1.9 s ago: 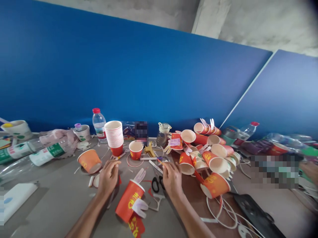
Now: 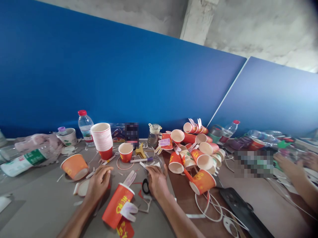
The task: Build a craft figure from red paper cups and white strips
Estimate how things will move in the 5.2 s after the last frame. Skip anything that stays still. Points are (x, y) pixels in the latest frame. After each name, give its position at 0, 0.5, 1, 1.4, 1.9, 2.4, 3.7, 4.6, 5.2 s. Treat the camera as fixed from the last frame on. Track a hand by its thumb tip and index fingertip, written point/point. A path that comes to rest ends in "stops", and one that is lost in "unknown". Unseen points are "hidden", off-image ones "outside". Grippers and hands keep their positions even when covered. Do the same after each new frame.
thin roll of white tape: hidden hidden hidden hidden hidden hidden (156, 165) (138, 159) (131, 167)
white paper sheet: hidden hidden hidden hidden hidden hidden (158, 192) (144, 206) (144, 206)
left hand: (111, 166)/(112, 170) (110, 167)/(112, 170) (109, 168)/(112, 170) (108, 169)/(112, 170) (109, 169)/(114, 170) (110, 169)/(115, 171) (117, 174)/(123, 167) (116, 166)/(120, 163) (119, 171)/(122, 172)
right hand: (150, 173)/(142, 168) (157, 164)/(152, 163) (157, 165)/(152, 164) (154, 172)/(149, 169) (156, 167)/(152, 166) (153, 170)/(152, 170) (157, 171)/(152, 171) (145, 166)/(141, 166) (128, 170)/(125, 171)

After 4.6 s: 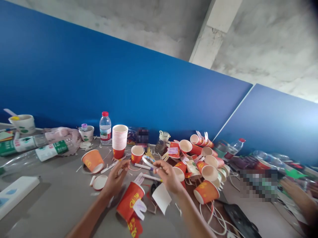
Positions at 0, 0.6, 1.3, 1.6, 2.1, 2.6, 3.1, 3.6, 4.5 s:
thin roll of white tape: (149, 161) (141, 169) (142, 170) (138, 170) (139, 167) (138, 166) (138, 167) (139, 174) (142, 163)
small red and yellow paper strip: (125, 167) (130, 170) (130, 176) (129, 175) (128, 174) (130, 172) (130, 173) (132, 175) (130, 168)
left hand: (128, 165)/(130, 163) (132, 170)/(132, 172) (137, 180)/(133, 182) (137, 175)/(130, 181) (136, 175)/(131, 179) (137, 174)/(133, 177) (137, 174)/(130, 178) (135, 174)/(133, 176) (133, 170)/(131, 167)
right hand: (155, 168)/(151, 169) (139, 171)/(135, 171) (147, 161)/(149, 168) (143, 164)/(141, 162) (142, 162)/(143, 166) (134, 173)/(129, 176) (134, 174)/(129, 178) (134, 175)/(131, 175) (140, 173)/(138, 179)

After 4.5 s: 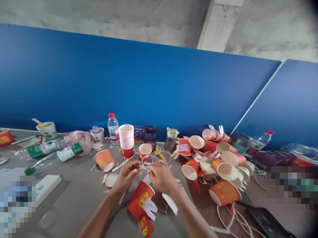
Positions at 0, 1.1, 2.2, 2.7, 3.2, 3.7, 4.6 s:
thin roll of white tape: (150, 161) (152, 159) (165, 163) stops
small red and yellow paper strip: (138, 166) (133, 166) (131, 163) (134, 164) (131, 163) (144, 164) (145, 165)
left hand: (141, 168)/(140, 166) (133, 162)/(129, 168) (132, 160)/(130, 162) (137, 160)/(131, 163) (138, 163)/(133, 165) (143, 169)/(144, 167) (143, 172)/(149, 164)
right hand: (149, 171)/(148, 177) (158, 161)/(161, 166) unknown

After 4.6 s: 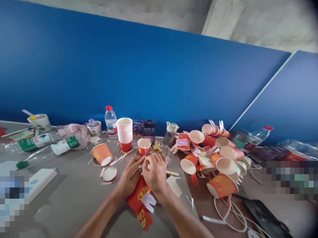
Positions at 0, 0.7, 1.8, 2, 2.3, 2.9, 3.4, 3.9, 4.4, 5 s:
red paper cup with white paper ears: (139, 196) (139, 196) (139, 196) (139, 196) (139, 196) (139, 196) (140, 189) (148, 180) (146, 178) (149, 180)
small red and yellow paper strip: (144, 159) (141, 162) (139, 165) (140, 165) (141, 164) (143, 169) (142, 164) (143, 162) stops
left hand: (142, 166)/(148, 158) (142, 163)/(143, 166) (143, 166)/(139, 169) (144, 165)/(139, 169) (144, 165)/(139, 169) (152, 170)/(147, 172) (149, 169)/(143, 168) (141, 165)/(140, 167) unknown
right hand: (148, 159)/(144, 164) (143, 163)/(141, 166) (138, 168)/(136, 157) (142, 166)/(138, 163) (146, 165)/(141, 167) (160, 174)/(152, 160) (155, 178)/(149, 181) (146, 163)/(146, 160) stops

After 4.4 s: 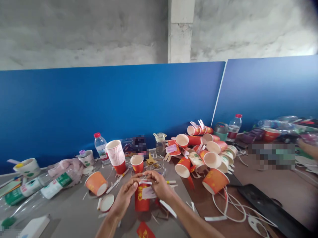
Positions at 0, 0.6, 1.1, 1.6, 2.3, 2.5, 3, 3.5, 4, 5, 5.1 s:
red paper cup with white paper ears: (143, 196) (144, 196) (145, 197) (143, 198) (145, 199) (144, 197) (150, 198) (149, 195) stops
right hand: (146, 183)/(143, 177) (145, 182)/(142, 177) (145, 183)/(141, 177) (145, 183)/(140, 176) (143, 181)/(141, 177) (143, 176)/(143, 180) (146, 181)/(147, 181) (146, 182)/(150, 182) (146, 181)/(150, 182) (145, 181)/(147, 181) (145, 181)/(147, 182)

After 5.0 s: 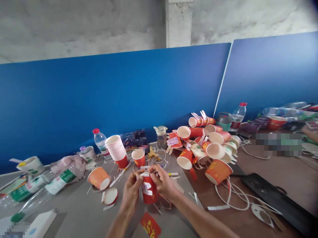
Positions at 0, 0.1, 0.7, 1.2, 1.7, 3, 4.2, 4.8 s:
red paper cup with white paper ears: (150, 189) (149, 189) (150, 189) (151, 191) (154, 192) (155, 193) (160, 193) (143, 177)
small red and yellow paper strip: (144, 175) (144, 175) (144, 174) (145, 175) (146, 176) (146, 178) (150, 177) hidden
left hand: (145, 174)/(137, 180) (145, 174)/(137, 180) (143, 173)/(137, 181) (145, 174)/(137, 180) (145, 174)/(140, 181) (146, 176)/(142, 171) (148, 182)/(149, 190) (147, 179)/(146, 184)
right hand: (147, 175)/(149, 175) (147, 175)/(149, 175) (147, 175)/(149, 175) (143, 176)/(148, 175) (146, 174)/(153, 173) (145, 179)/(153, 181) (154, 171)/(159, 172) (149, 176)/(148, 180)

